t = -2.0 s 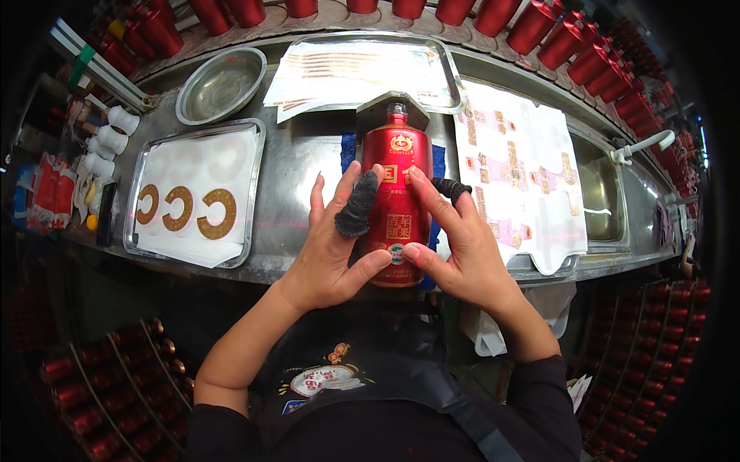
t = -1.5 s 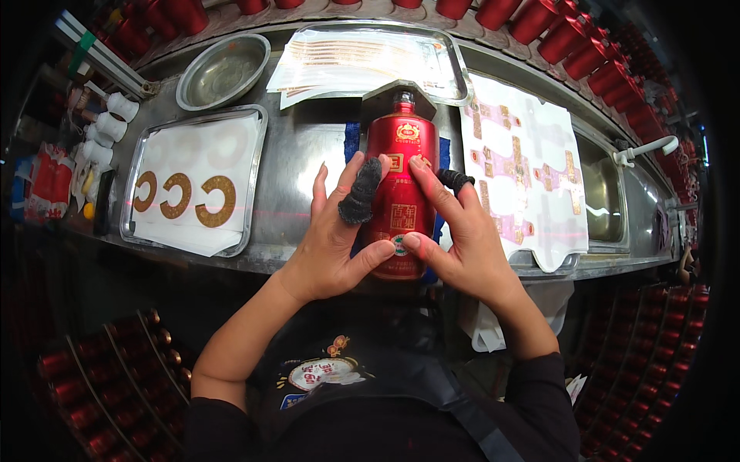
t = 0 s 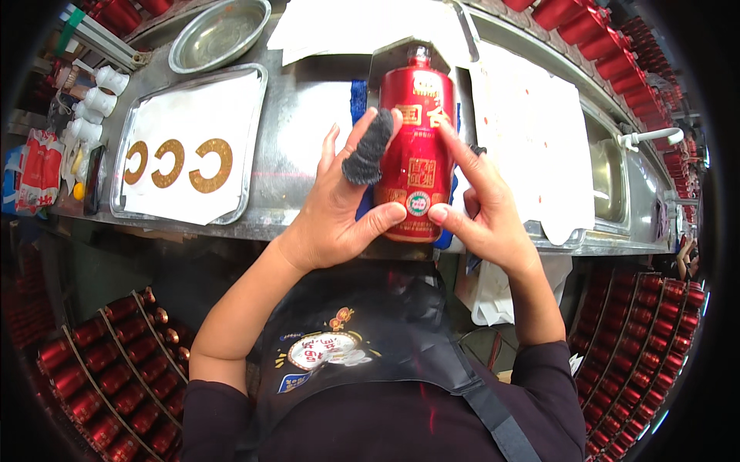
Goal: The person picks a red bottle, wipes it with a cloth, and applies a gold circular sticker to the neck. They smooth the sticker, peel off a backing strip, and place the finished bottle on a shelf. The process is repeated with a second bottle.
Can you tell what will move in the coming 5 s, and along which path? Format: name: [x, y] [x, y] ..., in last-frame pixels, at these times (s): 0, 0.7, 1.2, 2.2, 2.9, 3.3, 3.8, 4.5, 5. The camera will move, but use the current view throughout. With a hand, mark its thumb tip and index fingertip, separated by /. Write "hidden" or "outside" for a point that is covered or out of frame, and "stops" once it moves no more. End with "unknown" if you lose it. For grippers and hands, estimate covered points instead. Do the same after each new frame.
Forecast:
red bottle with gold labels: [416, 148] [421, 144] [416, 156] [413, 149] [413, 149] [413, 149] [408, 143] [399, 148] [406, 151]
blue scraper card: hidden [454, 208] [402, 66] [417, 155] [399, 235] [400, 104] [386, 245] [455, 208] [463, 192]
left hand: [404, 218]/[396, 127] [410, 227]/[369, 130] [412, 227]/[362, 130] [360, 195]/[334, 136] [340, 210]/[320, 148] [368, 249]/[346, 143] [410, 239]/[363, 136] [400, 234]/[364, 147] [403, 224]/[389, 146]
right hand: [430, 216]/[441, 131] [462, 203]/[476, 167] [407, 74]/[401, 50] [427, 171]/[417, 157] [413, 255]/[410, 252] [409, 113]/[409, 108] [405, 249]/[408, 242] [456, 191]/[463, 191] [454, 185]/[464, 187]

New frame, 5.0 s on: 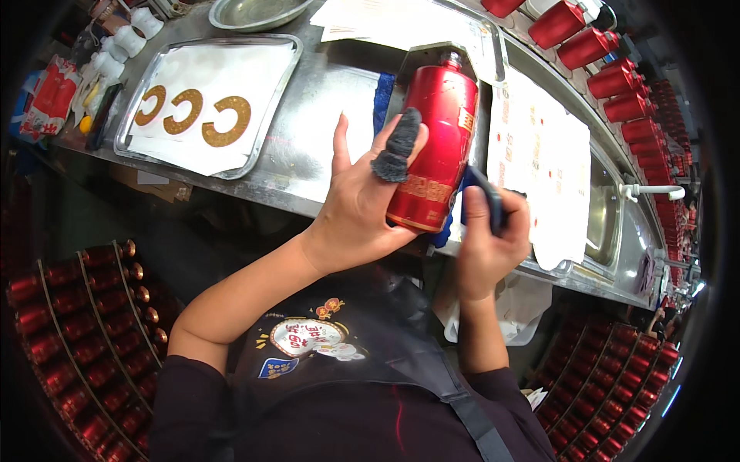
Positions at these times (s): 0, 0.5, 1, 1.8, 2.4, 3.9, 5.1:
red bottle with gold labels: [436, 144] [436, 137] [432, 138] [426, 142] [431, 143] [166, 371] [240, 424]
blue scraper card: [482, 199] [495, 216] [386, 239] [456, 208] [451, 210] hidden hidden
left hand: [414, 221]/[420, 136] [427, 247]/[426, 210] [395, 217]/[372, 156] [414, 223]/[412, 146] [396, 224]/[389, 140] [133, 368]/[128, 362] [243, 427]/[245, 428]
right hand: [475, 190]/[484, 194] [489, 212]/[499, 216] [400, 226]/[389, 208] [446, 235]/[446, 219] [450, 176]/[453, 156] [297, 218]/[236, 205] [247, 257]/[246, 245]

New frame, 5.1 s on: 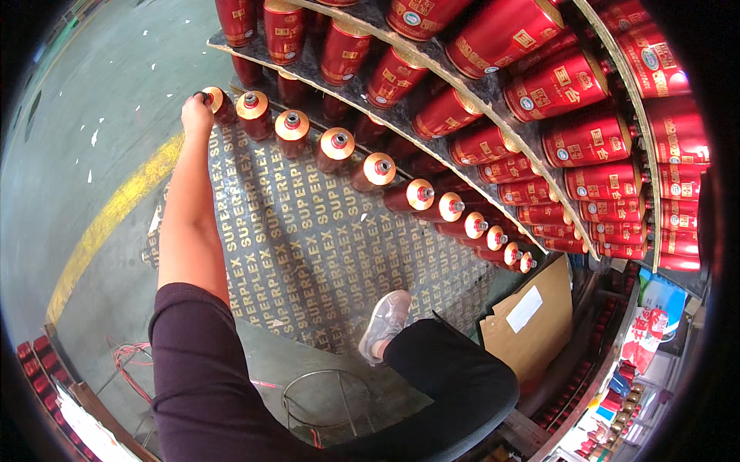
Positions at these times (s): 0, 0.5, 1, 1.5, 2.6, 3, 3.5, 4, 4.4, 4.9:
gold C-shaped sticker: outside outside outside outside outside outside outside outside outside [547, 426]
left hand: [208, 99]/[204, 99] [223, 105]/[212, 94] [508, 318]/[507, 300] outside outside outside outside [531, 454]/[544, 444] [541, 430]/[555, 418] [563, 388]/[573, 381]
right hand: [427, 439]/[431, 433] [420, 452]/[423, 446] outside outside unknown

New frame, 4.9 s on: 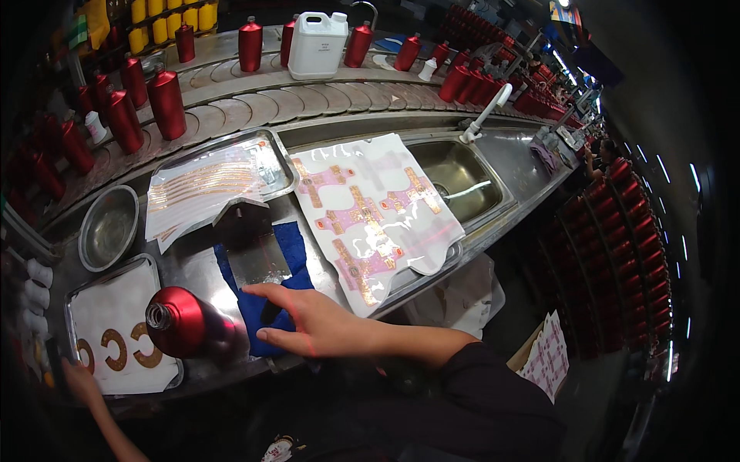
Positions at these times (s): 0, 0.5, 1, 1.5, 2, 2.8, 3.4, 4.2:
blue scraper card: hidden hidden [285, 416] [303, 410] [313, 393] [260, 325] [253, 332] [243, 341]
gold C-shaped sticker: [84, 356] [108, 371] [181, 410] [211, 420] [231, 402] [188, 322] [188, 310] [185, 316]
left hand: [74, 362]/[63, 357] [91, 369]/[87, 370] [174, 405]/[143, 384] [194, 417]/[174, 400] [207, 407]/[197, 399] [161, 337]/[138, 330] [177, 329]/[154, 305] [173, 332]/[149, 298]
right hand: [263, 337]/[246, 289] [198, 428]/[180, 398] [229, 393]/[212, 373] [252, 397]/[228, 384] [276, 371]/[239, 362] [202, 294]/[174, 246] [193, 304]/[184, 225] [191, 308]/[178, 235]

